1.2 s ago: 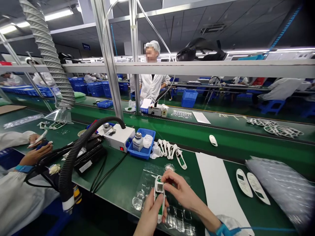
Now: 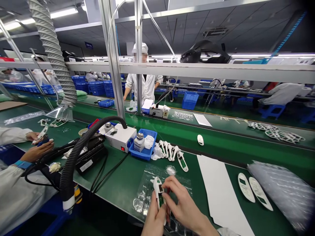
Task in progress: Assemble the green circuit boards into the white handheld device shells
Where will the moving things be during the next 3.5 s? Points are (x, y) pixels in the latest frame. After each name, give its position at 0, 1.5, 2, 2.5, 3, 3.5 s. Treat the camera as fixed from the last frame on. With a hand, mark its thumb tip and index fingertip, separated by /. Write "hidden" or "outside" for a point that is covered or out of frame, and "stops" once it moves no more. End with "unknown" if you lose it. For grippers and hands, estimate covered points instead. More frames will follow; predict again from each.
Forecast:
white device body with green circuit board: (159, 194) (129, 168) (127, 174) (158, 214) (163, 215) (162, 220)
white device front shell with buttons: (200, 140) (184, 133) (182, 140) outside outside outside
left hand: (165, 199)/(161, 189) (136, 169)/(135, 173) (139, 174)/(137, 175) (171, 222)/(168, 218) stops
right hand: (166, 191)/(163, 193) (183, 137)/(186, 137) (191, 140)/(187, 140) (189, 201)/(187, 208) (196, 210)/(198, 220) (186, 206)/(188, 219)

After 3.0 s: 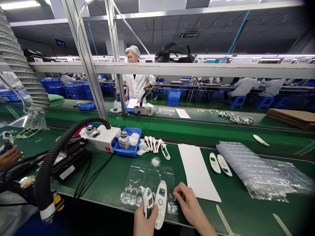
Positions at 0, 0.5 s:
right hand: (176, 190)/(178, 198) (165, 188)/(168, 198)

